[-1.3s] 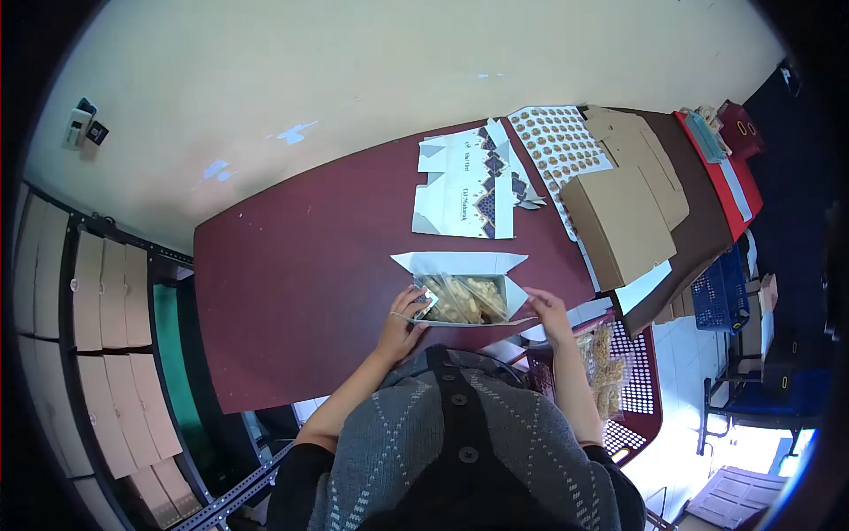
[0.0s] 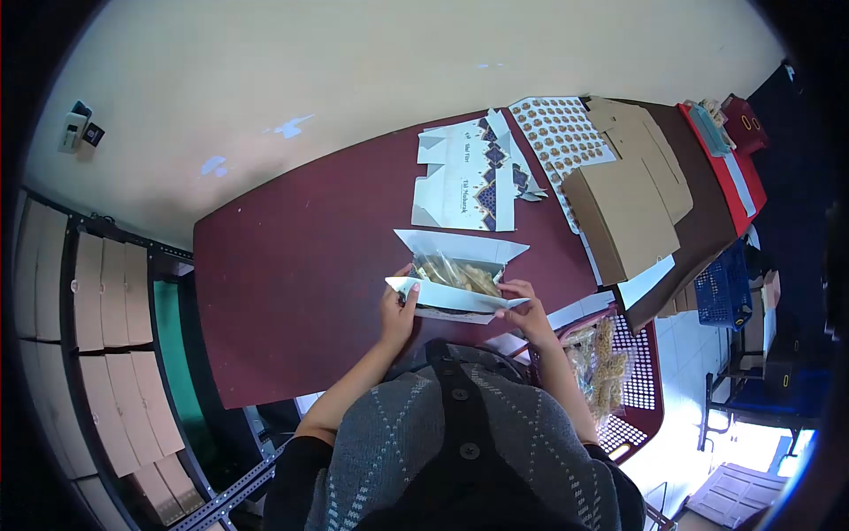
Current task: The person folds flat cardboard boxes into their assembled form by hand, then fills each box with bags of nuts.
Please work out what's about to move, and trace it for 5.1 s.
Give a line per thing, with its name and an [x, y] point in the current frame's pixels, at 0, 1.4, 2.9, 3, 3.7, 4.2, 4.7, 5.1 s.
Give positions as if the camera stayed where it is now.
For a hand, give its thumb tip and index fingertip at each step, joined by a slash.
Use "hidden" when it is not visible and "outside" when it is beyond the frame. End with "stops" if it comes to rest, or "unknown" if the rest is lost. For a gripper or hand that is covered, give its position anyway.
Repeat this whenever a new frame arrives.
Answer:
left hand: [415, 287]/[414, 277] [410, 292]/[396, 280] [416, 294]/[419, 297] [415, 295]/[416, 296] [417, 298]/[398, 286] [416, 297]/[402, 287] [415, 294]/[406, 286] [446, 279]/[411, 271]
right hand: [500, 316]/[498, 287] [506, 300]/[501, 300] [502, 273]/[504, 282] [500, 275]/[506, 288] [500, 275]/[495, 275] [498, 277]/[497, 275] [510, 233]/[506, 218] [483, 242]/[477, 233]

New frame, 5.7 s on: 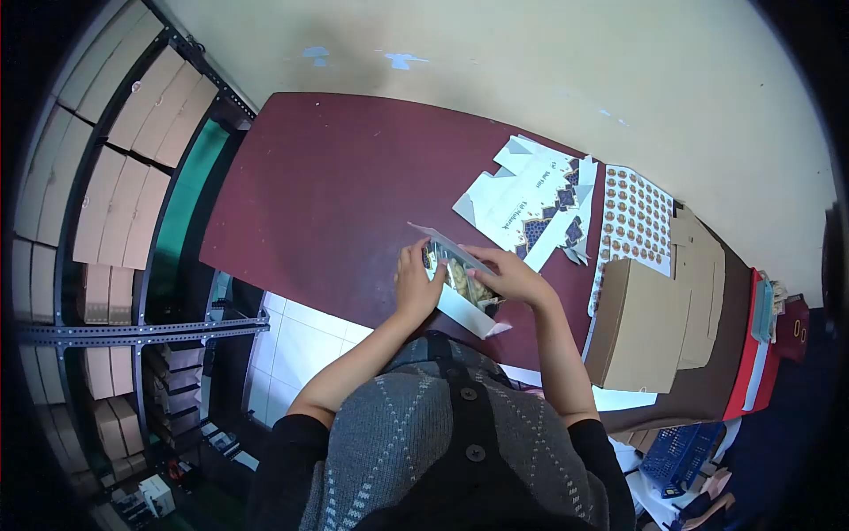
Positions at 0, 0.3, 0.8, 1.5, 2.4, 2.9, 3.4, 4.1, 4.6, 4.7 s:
white printed cardboard gift box: [464, 284] [458, 287] [449, 289] [450, 286] [443, 276] [438, 275] [443, 264] [437, 268] [436, 264] [436, 261]
left hand: [442, 264]/[425, 240] [433, 270]/[420, 248] [419, 267]/[413, 247] [435, 233]/[437, 231] [447, 244]/[438, 220] [440, 295]/[405, 259] [443, 277]/[414, 240] [436, 303]/[435, 257] [429, 289]/[427, 245] [427, 283]/[425, 244]
right hand: [471, 272]/[465, 247] [447, 256]/[434, 237] [432, 285]/[426, 253] [442, 263]/[446, 234] [441, 317]/[443, 272] [444, 314]/[458, 266] [449, 290]/[449, 258] [445, 309]/[447, 263] [449, 287]/[446, 251] [446, 284]/[441, 249]

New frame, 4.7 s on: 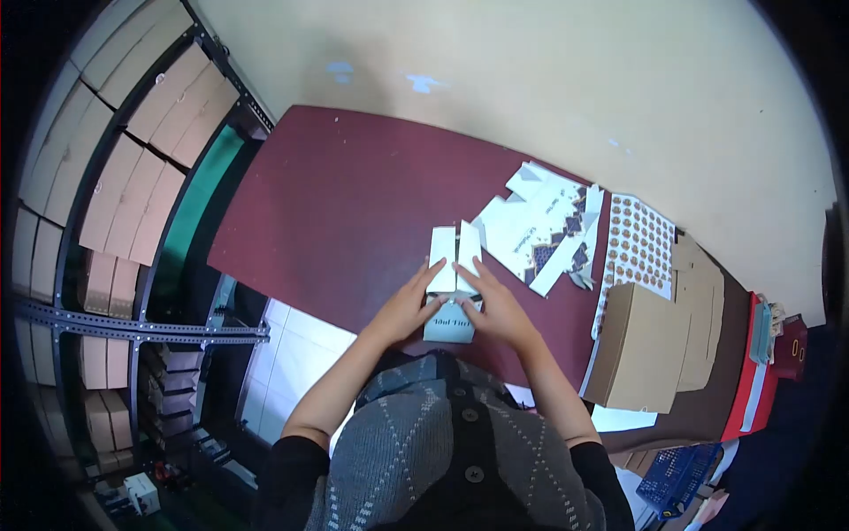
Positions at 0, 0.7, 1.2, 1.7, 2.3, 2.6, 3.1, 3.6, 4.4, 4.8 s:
left hand: [443, 299]/[442, 262] [442, 299]/[436, 276] [446, 302]/[437, 278] [445, 298]/[438, 275] [444, 294]/[432, 264] [443, 295]/[428, 260] [443, 294]/[434, 271] [434, 287]/[432, 248] [456, 304]/[420, 243] [456, 303]/[421, 238]
right hand: [462, 301]/[458, 267] [460, 299]/[456, 266] [460, 304]/[455, 270] [459, 296]/[460, 260] [463, 304]/[458, 259] [461, 302]/[453, 262] [458, 294]/[448, 263] [445, 276]/[446, 248] [445, 265]/[431, 234] [447, 271]/[432, 236]

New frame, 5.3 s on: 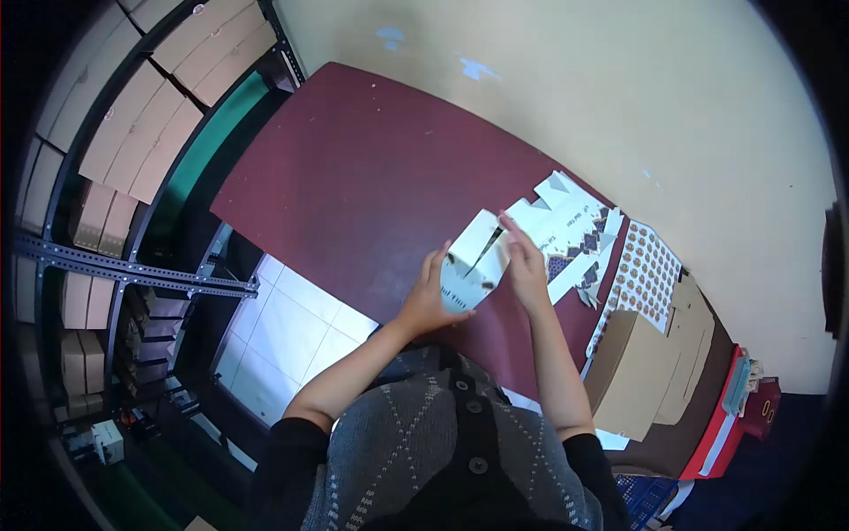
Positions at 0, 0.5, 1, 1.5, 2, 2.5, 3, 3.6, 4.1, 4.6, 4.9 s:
white printed cardboard gift box: [474, 260] [472, 298] [471, 300] [474, 309] stops
left hand: [470, 313]/[445, 245] [440, 351]/[451, 301] [467, 267]/[459, 244] [481, 270]/[478, 259] [490, 260]/[486, 261] [491, 258]/[484, 261] [491, 257]/[482, 263] [491, 259]/[482, 265] [490, 258]/[480, 266] [468, 279]/[460, 251] [475, 299]/[464, 264]
right hand: [509, 240]/[505, 220] [490, 260]/[494, 242] [492, 245]/[485, 250] [502, 264]/[497, 268] [499, 265]/[498, 273] [502, 262]/[496, 267] [502, 264]/[498, 271] [503, 266]/[504, 262] [497, 266]/[505, 251] [516, 265]/[509, 257] [501, 268]/[496, 268]

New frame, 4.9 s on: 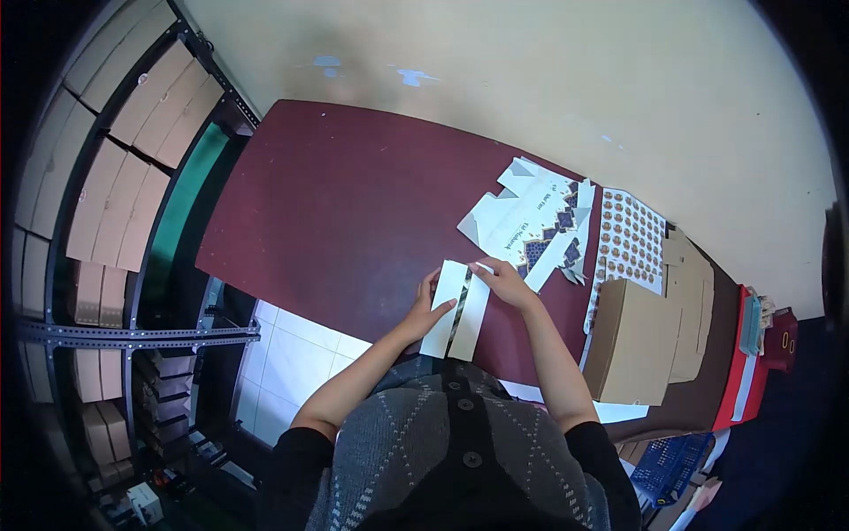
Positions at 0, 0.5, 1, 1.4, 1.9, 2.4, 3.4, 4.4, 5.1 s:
white printed cardboard gift box: [456, 312] [456, 312] [455, 312] [457, 314] [458, 313] [459, 310] [464, 308] [465, 267] [463, 264]
left hand: [455, 302]/[438, 271] [454, 302]/[437, 271] [454, 302]/[437, 270] [457, 304]/[440, 271] [455, 303]/[439, 273] [457, 300]/[439, 269] [464, 299]/[440, 275] [470, 257]/[443, 229] [472, 255]/[441, 228]
right hand: [473, 267]/[470, 268] [470, 269]/[471, 269] [469, 269]/[474, 272] [474, 263]/[473, 275] [469, 271]/[478, 278] [470, 266]/[479, 266] [479, 259]/[475, 260] [478, 252]/[491, 234] [458, 311]/[450, 285]

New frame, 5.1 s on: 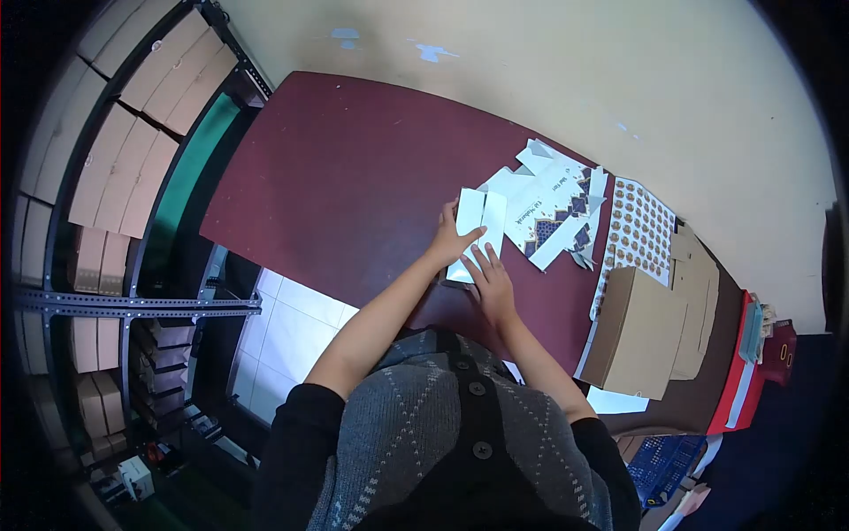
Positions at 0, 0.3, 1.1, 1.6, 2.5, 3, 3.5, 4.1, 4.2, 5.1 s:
white printed cardboard gift box: [475, 238] [474, 239] [475, 240] [474, 239] [470, 290] [472, 290] [472, 289] [477, 296] [476, 297] [482, 278]
left hand: [485, 229]/[454, 201] [484, 229]/[455, 200] [484, 229]/[455, 200] [483, 230]/[456, 203] [490, 246]/[470, 229] [491, 250]/[473, 231] [495, 250]/[475, 234] [502, 263]/[485, 239] [502, 262]/[484, 238] [502, 246]/[487, 219]
right hand: [467, 286]/[462, 258] [467, 287]/[461, 258] [473, 287]/[469, 265] [472, 284]/[465, 267] [476, 286]/[477, 259] [483, 289]/[471, 261] [481, 282]/[474, 260] [488, 299]/[483, 274] [486, 304]/[482, 274] [508, 283]/[530, 248]

